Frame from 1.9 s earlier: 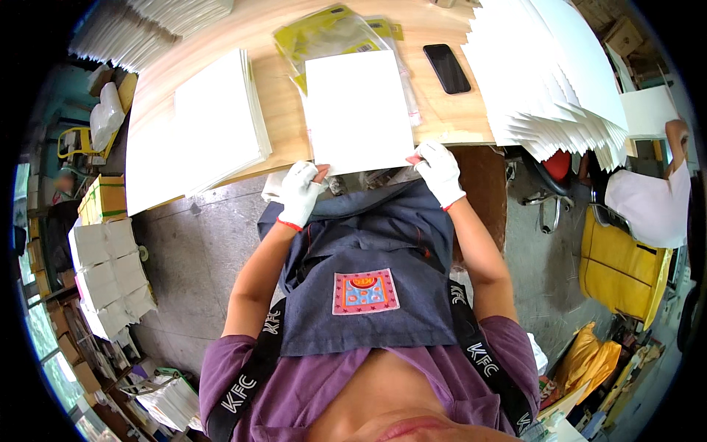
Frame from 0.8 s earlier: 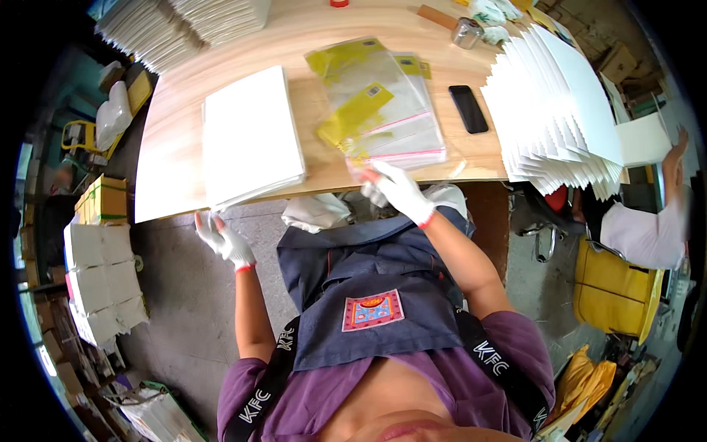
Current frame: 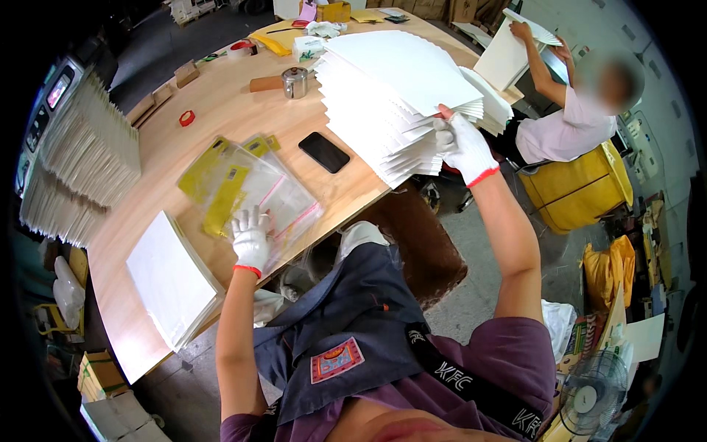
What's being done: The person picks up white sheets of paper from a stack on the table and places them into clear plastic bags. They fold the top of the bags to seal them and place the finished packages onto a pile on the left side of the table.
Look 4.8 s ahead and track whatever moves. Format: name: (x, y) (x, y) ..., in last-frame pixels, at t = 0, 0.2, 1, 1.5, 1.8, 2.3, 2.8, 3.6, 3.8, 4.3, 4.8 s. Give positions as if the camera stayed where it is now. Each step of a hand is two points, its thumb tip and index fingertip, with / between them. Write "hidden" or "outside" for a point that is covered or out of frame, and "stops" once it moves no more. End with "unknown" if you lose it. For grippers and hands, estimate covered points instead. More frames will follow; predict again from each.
white paper sheet: (407, 69) (401, 90) (340, 238) (326, 239) (318, 237) (316, 248) (263, 221) (263, 225) (264, 226) (267, 233) (263, 237)
clear plastic bag with yellow header: (252, 212) (252, 212) (233, 228) (233, 211) (237, 203) (248, 217) (262, 222) (263, 227) (264, 228) (267, 235) (262, 238)
left hand: (272, 236)/(267, 216) (273, 247)/(270, 228) (251, 255)/(250, 237) (242, 258)/(243, 246) (234, 249)/(240, 230) (300, 241)/(293, 227) (300, 272)/(302, 266) (274, 294)/(281, 291) (275, 294)/(281, 291) (260, 306)/(259, 299) (262, 297)/(258, 297)
right hand: (440, 109)/(436, 113) (443, 133)/(429, 134) (396, 231)/(383, 220) (383, 240)/(378, 233) (377, 246)/(374, 238) (376, 266)/(370, 267) (315, 258)/(302, 257) (287, 294)/(286, 284) (285, 295)/(284, 289) (424, 260)/(423, 251) (328, 248)/(334, 246)

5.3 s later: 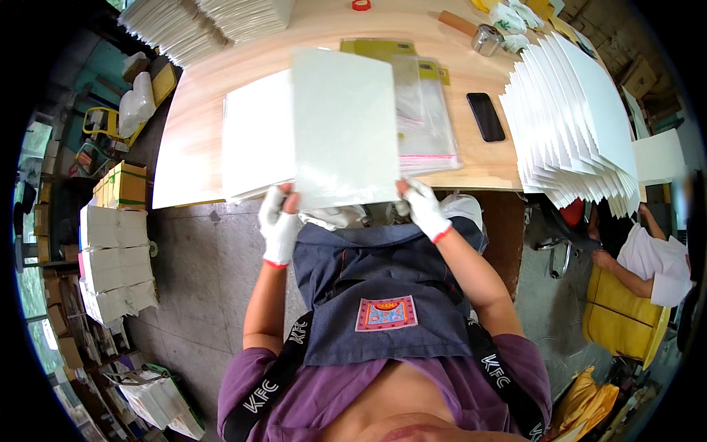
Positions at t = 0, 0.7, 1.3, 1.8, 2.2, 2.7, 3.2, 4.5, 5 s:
white paper sheet: (345, 127) (278, 125) (278, 134) stops
clear plastic bag with yellow header: (345, 127) (278, 125) (278, 134) stops
white paper sheet: (599, 105) (599, 105) (595, 116) (604, 136) (603, 127) (445, 222) (445, 191) (402, 139) (396, 135)
clear plastic bag with yellow header: (395, 72) (395, 72) (390, 85) (403, 105) (397, 105) (397, 110) (412, 112) (402, 136) (395, 133)
left hand: (295, 196)/(293, 187) (258, 162)/(245, 141) (367, 115)/(374, 108) (393, 163)/(400, 152) (373, 164)/(377, 148) (366, 158)/(373, 145) (368, 144)/(383, 137) (374, 205)/(378, 205) (365, 204)/(371, 205)
right hand: (400, 186)/(395, 184) (400, 172)/(399, 184) (601, 160)/(605, 150) (608, 212)/(610, 210) (628, 193)/(623, 184) (504, 246)/(491, 231) (487, 237)/(479, 227) (401, 207)/(398, 190) (377, 209)/(377, 204)

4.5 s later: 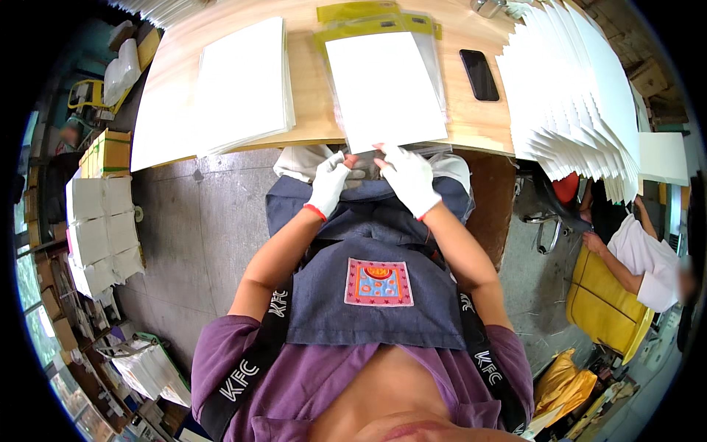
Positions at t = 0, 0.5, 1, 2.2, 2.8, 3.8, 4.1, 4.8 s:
white paper sheet: (386, 91) (380, 86) (376, 98) (291, 78) (242, 86) stops
clear plastic bag with yellow header: (383, 86) (377, 83) (376, 94) (290, 78) (242, 86) stops
white paper sheet: (602, 77) (602, 77) (602, 77) (602, 77) (602, 77) (601, 105) (603, 115) (427, 146)
left hand: (353, 159)/(357, 159) (343, 157)/(350, 158) (330, 168)/(334, 169) (229, 143)/(230, 135) (193, 159)/(175, 148) (371, 122)/(368, 103) (354, 111)/(363, 97) (339, 104)/(351, 96)
right hand: (381, 161)/(378, 143) (354, 162)/(355, 157) (495, 229)/(501, 230) (353, 132)/(348, 135) (454, 96)/(451, 89) (615, 180)/(596, 172) (611, 183)/(611, 170) (475, 198)/(470, 182)

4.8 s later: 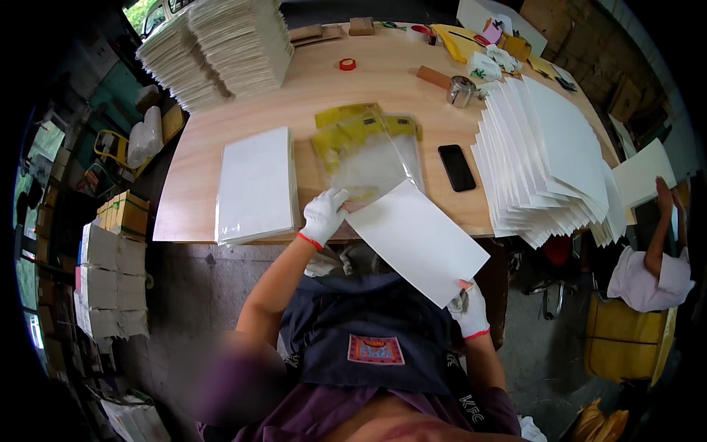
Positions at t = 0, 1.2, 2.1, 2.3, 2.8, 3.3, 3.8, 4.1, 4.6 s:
white paper sheet: (418, 240) (404, 243) (375, 194) (375, 194) (373, 200) (366, 202) (319, 188) (258, 180) (257, 185)
clear plastic bag with yellow header: (362, 166) (362, 184) (373, 193) (374, 193) (372, 199) (366, 203) (318, 188) (258, 180) (257, 185)
left hand: (337, 208)/(346, 201) (364, 234)/(383, 230) (342, 253)/(348, 255) (342, 253)/(346, 258) (328, 260)/(327, 254) (329, 250)/(326, 247) (269, 238)/(268, 226) (224, 238)/(218, 222) (272, 253)/(248, 235)
right hand: (461, 281)/(456, 267) (434, 291)/(427, 286) (352, 260)/(353, 256) (354, 265)/(357, 259) (478, 323)/(484, 321) (411, 242)/(419, 244) (376, 239)/(371, 236) (297, 215)/(298, 220) (435, 231)/(428, 226)

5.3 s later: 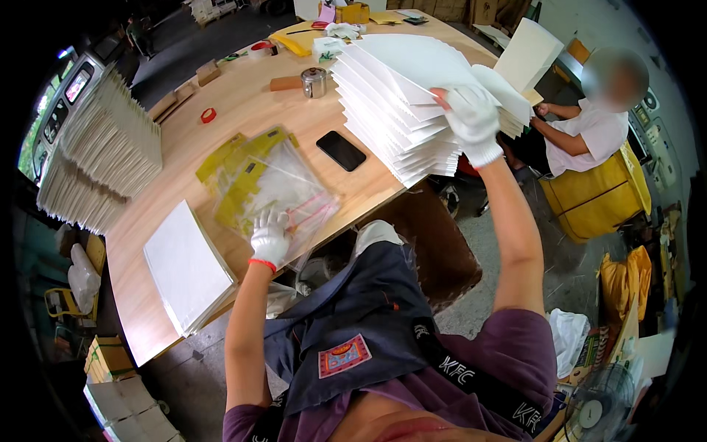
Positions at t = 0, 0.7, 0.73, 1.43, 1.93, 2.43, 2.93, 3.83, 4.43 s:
white paper sheet: (420, 66) (440, 92) (434, 100) (340, 235) (324, 239) (322, 253) (295, 221) (283, 220) (281, 222)
clear plastic bag with yellow header: (265, 208) (259, 209) (256, 208) (256, 208) (249, 209) (262, 214) (288, 218) (281, 221) (281, 222)
left hand: (288, 233)/(286, 215) (274, 244)/(274, 232) (273, 246)/(273, 233) (259, 246)/(261, 233) (269, 252)/(245, 240) (294, 264)/(306, 250) (322, 269)/(323, 260) (287, 284)/(293, 284) (292, 294)/(291, 283)
right hand: (439, 105)/(438, 94) (483, 126)/(479, 116) (481, 134)/(477, 121) (396, 235)/(391, 231) (380, 246)/(374, 247) (375, 265)/(370, 263) (349, 254)/(339, 251) (351, 231)/(349, 237) (359, 248)/(354, 233)

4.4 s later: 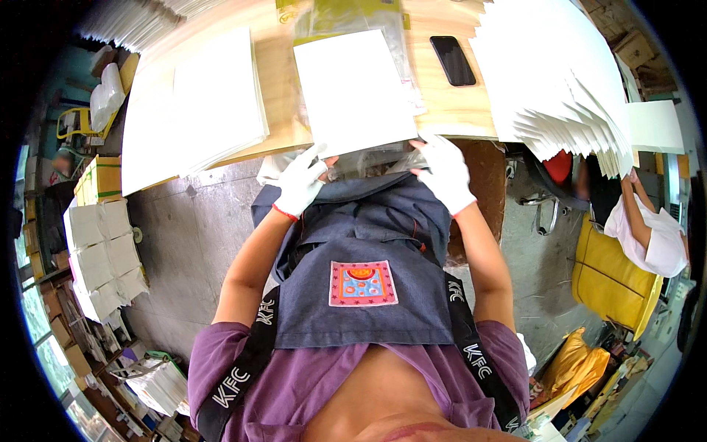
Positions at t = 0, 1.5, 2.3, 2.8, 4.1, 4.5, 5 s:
white paper sheet: (353, 93) (216, 99) stops
clear plastic bag with yellow header: (353, 93) (216, 99) stops
white paper sheet: (583, 61) (583, 61) (583, 61) (583, 61) (583, 61) (588, 88) (559, 97)
left hand: (323, 173)/(327, 162) (202, 164)/(179, 155) (352, 116)/(349, 91) (343, 123)/(345, 98) (339, 132)/(337, 104) (344, 117)/(340, 94) (336, 132)/(341, 112)
right hand: (419, 165)/(423, 148) (424, 108)/(422, 104) (584, 140)/(584, 120) (476, 204)/(476, 203) (466, 212)/(468, 208) (601, 154)/(576, 138) (589, 170)/(587, 147)

